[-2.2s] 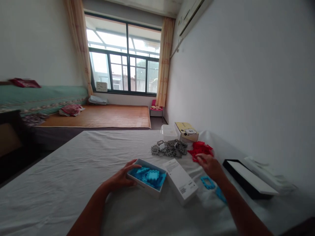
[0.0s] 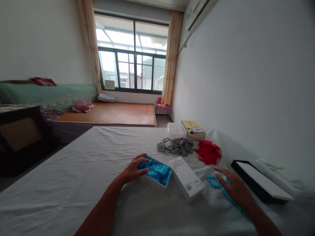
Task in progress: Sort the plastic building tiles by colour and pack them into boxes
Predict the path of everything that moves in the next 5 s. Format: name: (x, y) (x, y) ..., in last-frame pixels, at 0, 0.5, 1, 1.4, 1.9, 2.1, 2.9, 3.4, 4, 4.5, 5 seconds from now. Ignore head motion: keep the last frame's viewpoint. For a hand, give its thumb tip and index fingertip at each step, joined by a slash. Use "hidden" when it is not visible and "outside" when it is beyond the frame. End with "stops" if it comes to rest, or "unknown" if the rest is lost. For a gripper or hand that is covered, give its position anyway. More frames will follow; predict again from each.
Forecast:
large bunch of blue tiles: (230, 197) (233, 186) (230, 186) (231, 190) (231, 189) (232, 189) (151, 168) hidden hidden hidden hidden
blue square frame tiles: (214, 182) (214, 182) (214, 182) (214, 182) (214, 182) (214, 182) (214, 182) (214, 182) (207, 178) (147, 166) hidden
left hand: (147, 170)/(149, 162) (145, 162)/(147, 158) (145, 162)/(147, 158) (144, 163)/(146, 159) (144, 162)/(146, 159) (144, 162)/(146, 159) (139, 156)/(145, 155) (146, 164)/(149, 160) (145, 162)/(148, 159) (139, 156)/(143, 155) (146, 170)/(148, 164)
right hand: (216, 176)/(213, 169) (226, 193)/(226, 175) (223, 186)/(229, 180) (224, 190)/(230, 182) (225, 189)/(230, 179) (226, 188)/(228, 178) (151, 158)/(150, 156) (199, 164)/(197, 159) (206, 177)/(210, 179) (146, 171)/(147, 165) (156, 170)/(154, 164)

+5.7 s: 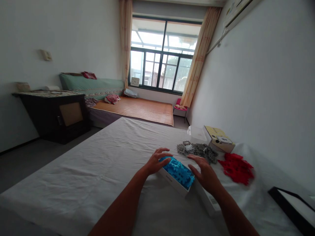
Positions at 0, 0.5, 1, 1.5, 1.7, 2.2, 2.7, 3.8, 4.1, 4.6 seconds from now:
white cardboard box base: (177, 176) (177, 176) (177, 176) (177, 176) (177, 176) (177, 176) (184, 175) (254, 173) (266, 173) (266, 173)
white cardboard box lid: (207, 195) (210, 175) (173, 167) (175, 166) (175, 167) (178, 164) (188, 162) (256, 164) (270, 164) (270, 164)
left hand: (170, 160)/(174, 157) (170, 159)/(171, 162) (158, 147)/(161, 149) (162, 149)/(168, 150) (165, 152)/(169, 150) (165, 152)/(167, 149) (160, 146)/(162, 146) (159, 150)/(160, 149) (164, 150)/(163, 150) (162, 151)/(163, 152)
right hand: (191, 166)/(188, 157) (212, 187)/(211, 170) (182, 179)/(175, 163) (180, 176)/(174, 162) (181, 176)/(174, 162) (188, 177)/(194, 152) (200, 189)/(216, 165) unknown

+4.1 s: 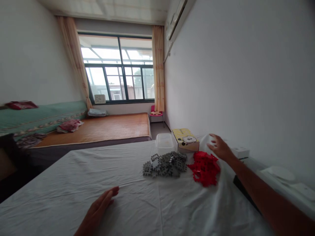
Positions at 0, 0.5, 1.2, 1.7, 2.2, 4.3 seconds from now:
clear plastic container: (165, 144) (165, 144) (155, 142) (127, 150) (106, 187) (153, 212)
clear plastic lid: (165, 139) (165, 139) (154, 138) (126, 142) (104, 178) (94, 192)
left hand: (113, 193)/(118, 188) (112, 194)/(119, 190) (113, 193)/(121, 192) (107, 189)/(112, 183) (84, 196)/(82, 191) (124, 207)/(132, 195)
right hand: (209, 143)/(211, 135) (163, 151)/(162, 144) (158, 139)/(156, 138) (140, 144)/(140, 141) (123, 176)/(124, 179) (207, 171)/(200, 159)

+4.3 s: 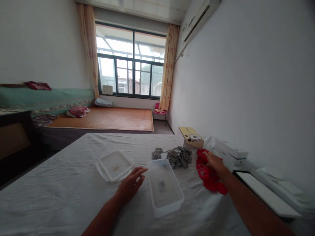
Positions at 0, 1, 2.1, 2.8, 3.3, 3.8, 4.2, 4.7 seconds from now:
bunch of red tiles: (203, 161) (158, 186) (159, 185) hidden hidden hidden hidden hidden
bunch of red tiles: (214, 184) (214, 184) (203, 175) (155, 174) hidden hidden hidden hidden
bunch of red tiles: (205, 170) (205, 170) (205, 170) (205, 170) (205, 157) (204, 161) (203, 165) (198, 162)
left hand: (143, 177)/(147, 171) (146, 184)/(152, 175) stops
right hand: (208, 164)/(202, 153) (162, 177)/(158, 169) (204, 177)/(205, 175) (153, 172)/(152, 168) (196, 155)/(199, 148) unknown

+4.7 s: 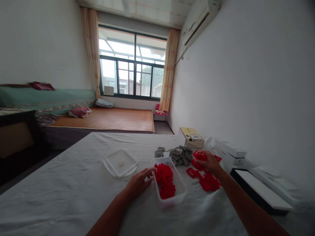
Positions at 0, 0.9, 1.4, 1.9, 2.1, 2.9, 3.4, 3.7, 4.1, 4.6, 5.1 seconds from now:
small bunch of red frame tiles: (192, 172) (192, 172) (191, 171) (197, 170) (198, 171) (161, 168) hidden hidden hidden hidden hidden
stack of red square tiles: (210, 182) (210, 182) (210, 182) (210, 182) (210, 182) (210, 182) (210, 182) (210, 182) (200, 194) (199, 195) (168, 170)
left hand: (151, 178)/(156, 170) (151, 178)/(155, 169) (151, 178)/(155, 169) (152, 178)/(155, 168) (151, 178)/(155, 169) (152, 180)/(154, 165) (152, 176)/(155, 164) (151, 175)/(153, 163) (151, 173)/(155, 165) stops

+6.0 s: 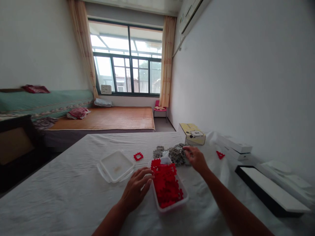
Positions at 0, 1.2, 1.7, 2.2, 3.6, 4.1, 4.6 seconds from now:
clear plastic container: (168, 186) (168, 186) (168, 186) (168, 186) (168, 186) (172, 188) (172, 191)
clear plastic lid: (116, 167) (116, 167) (116, 167) (112, 163) (168, 178) (169, 176) (170, 180)
red triangle tile: (220, 155) (157, 164) hidden hidden hidden hidden hidden
left hand: (151, 181)/(157, 178) (151, 182)/(156, 179) (136, 173)/(138, 167) (121, 164)/(125, 158) (155, 175)/(154, 167) (158, 173)/(151, 163) (158, 174)/(159, 171)
right hand: (188, 153)/(185, 150) (160, 163)/(159, 166) unknown

